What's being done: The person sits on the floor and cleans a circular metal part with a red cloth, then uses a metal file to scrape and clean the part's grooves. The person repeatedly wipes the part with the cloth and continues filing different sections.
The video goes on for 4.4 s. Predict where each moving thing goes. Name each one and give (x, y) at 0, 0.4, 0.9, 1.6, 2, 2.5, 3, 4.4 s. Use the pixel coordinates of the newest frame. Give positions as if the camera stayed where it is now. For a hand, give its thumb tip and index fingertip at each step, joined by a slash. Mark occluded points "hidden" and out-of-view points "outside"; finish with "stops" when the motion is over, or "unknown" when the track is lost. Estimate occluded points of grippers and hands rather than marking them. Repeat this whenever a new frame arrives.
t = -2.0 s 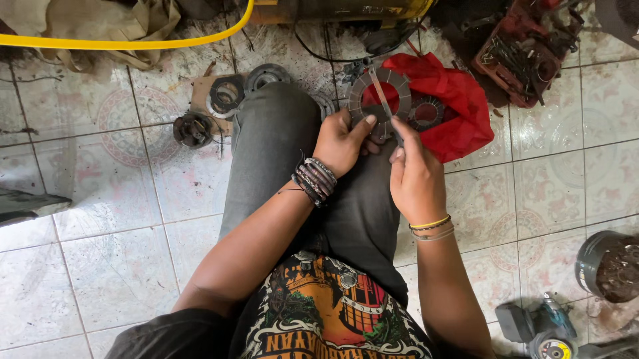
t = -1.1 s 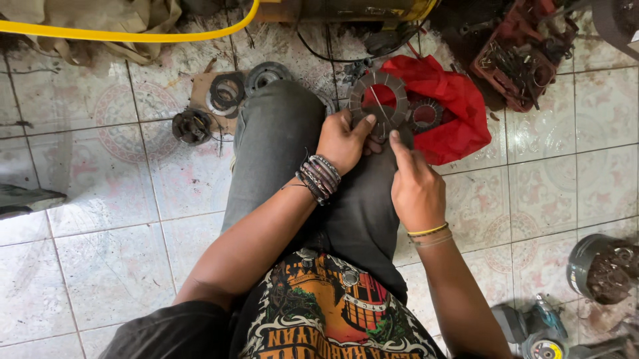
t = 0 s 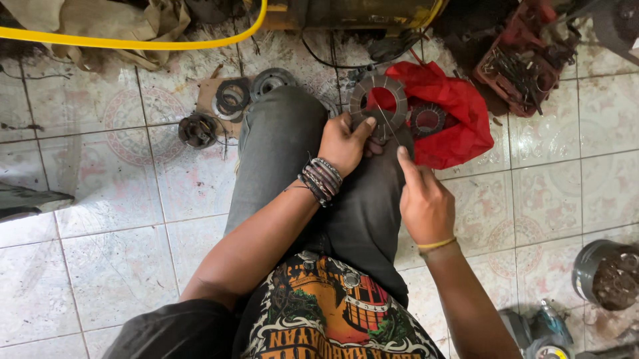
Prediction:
grooved metal clutch ring: (378, 104) (380, 104) (379, 102) (377, 104) (381, 102) (391, 102) stops
thin flat metal file blade: (401, 148) (401, 145) (395, 130) (394, 129) (390, 121) (522, 136) (439, 162) (446, 167)
right hand: (413, 178)/(401, 150) (414, 175)/(401, 148) (406, 159)/(394, 130) (405, 159)/(393, 130) (401, 149)/(386, 121) (503, 145)/(554, 124) (441, 170)/(447, 144) (449, 175)/(444, 153)

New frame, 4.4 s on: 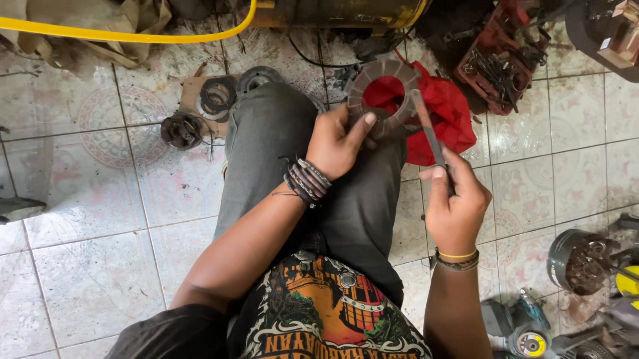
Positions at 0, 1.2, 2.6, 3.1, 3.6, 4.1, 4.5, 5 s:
grooved metal clutch ring: (383, 95) (367, 83) (373, 85) (369, 84) (369, 83) (379, 91) (370, 99) (346, 101)
thin flat metal file blade: (440, 162) (429, 177) (434, 169) (430, 178) (444, 171) (468, 173) (453, 173) (413, 158)
left hand: (372, 116)/(370, 126) (358, 104)/(360, 116) (364, 109)/(367, 121) (361, 105)/(364, 116) (361, 105)/(365, 115) (367, 115)/(371, 127) (361, 123)/(361, 135) (340, 122)/(343, 134)
right hand: (443, 169)/(438, 147) (438, 189)/(423, 161) (441, 179)/(428, 152) (434, 184)/(424, 158) (449, 183)/(445, 154) (463, 186)/(469, 163) (451, 183)/(450, 164) (416, 168)/(411, 160)

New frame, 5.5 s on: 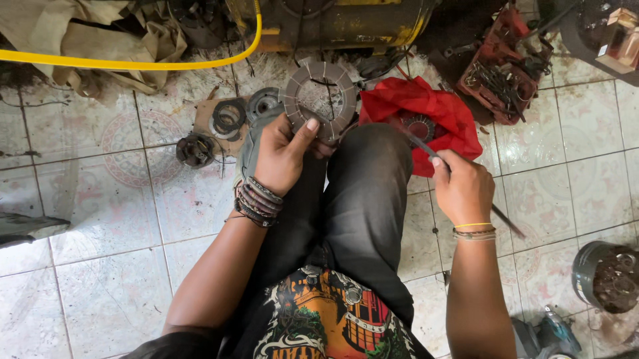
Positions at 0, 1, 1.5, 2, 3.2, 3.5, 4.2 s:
grooved metal clutch ring: (321, 99) (323, 106) (326, 111) (313, 112) (351, 120) (385, 136) (378, 140)
thin flat metal file blade: (449, 168) (435, 188) (453, 156) (460, 119) (449, 123) (433, 136) (425, 140)
left hand: (314, 121)/(316, 129) (316, 128)/(320, 135) (320, 133)/(321, 140) (307, 136)/(312, 143) (338, 144)/(340, 150) (369, 155)/(370, 163) (333, 119)/(299, 83)
right hand: (439, 163)/(435, 160) (417, 185)/(414, 183) (414, 151)/(410, 151) (399, 127)/(403, 132) (445, 134)/(431, 136) (415, 142)/(404, 146) (404, 146)/(391, 154)

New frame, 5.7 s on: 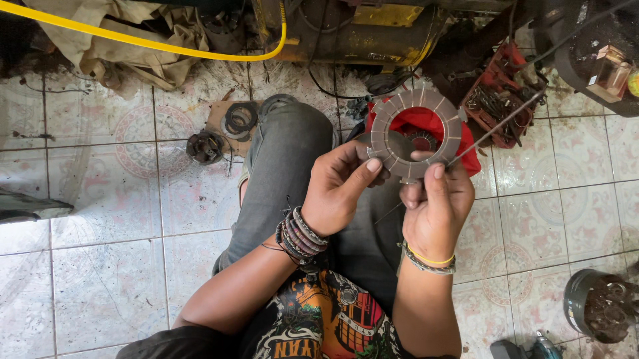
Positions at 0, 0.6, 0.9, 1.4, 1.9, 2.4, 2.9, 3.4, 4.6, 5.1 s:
grooved metal clutch ring: (416, 134) (411, 130) (403, 126) (409, 139) (407, 171) (397, 146) (397, 155) stops
thin flat metal file blade: (479, 142) (423, 170) (464, 170) (469, 176) (476, 163) (435, 181) (418, 199) (409, 188) (402, 182) (402, 185)
left hand: (380, 162)/(382, 170) (368, 152)/(373, 162) (360, 146)/(364, 155) (365, 153)/(368, 163) (375, 156)/(369, 168) (402, 115)/(404, 110) (417, 124)/(401, 131) (426, 127)/(399, 130) (423, 134)/(394, 134) (424, 135)/(396, 133)
right hand: (438, 163)/(424, 154) (403, 174)/(415, 163) (440, 174)/(435, 164) (436, 175)/(433, 172) (448, 170)/(443, 169) (431, 188)/(426, 172) (420, 217)/(423, 187) (409, 218)/(411, 185) (399, 220)/(403, 183) (399, 223)/(404, 186)

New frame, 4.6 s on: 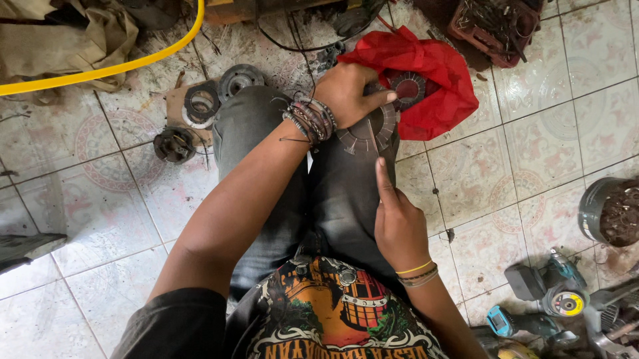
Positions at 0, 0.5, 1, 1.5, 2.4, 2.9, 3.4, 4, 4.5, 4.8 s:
left hand: (397, 93)/(363, 99) (398, 96)/(364, 98) (397, 95)/(364, 98) (396, 94)/(362, 98) (391, 98)/(376, 93) (389, 97)/(369, 95) stops

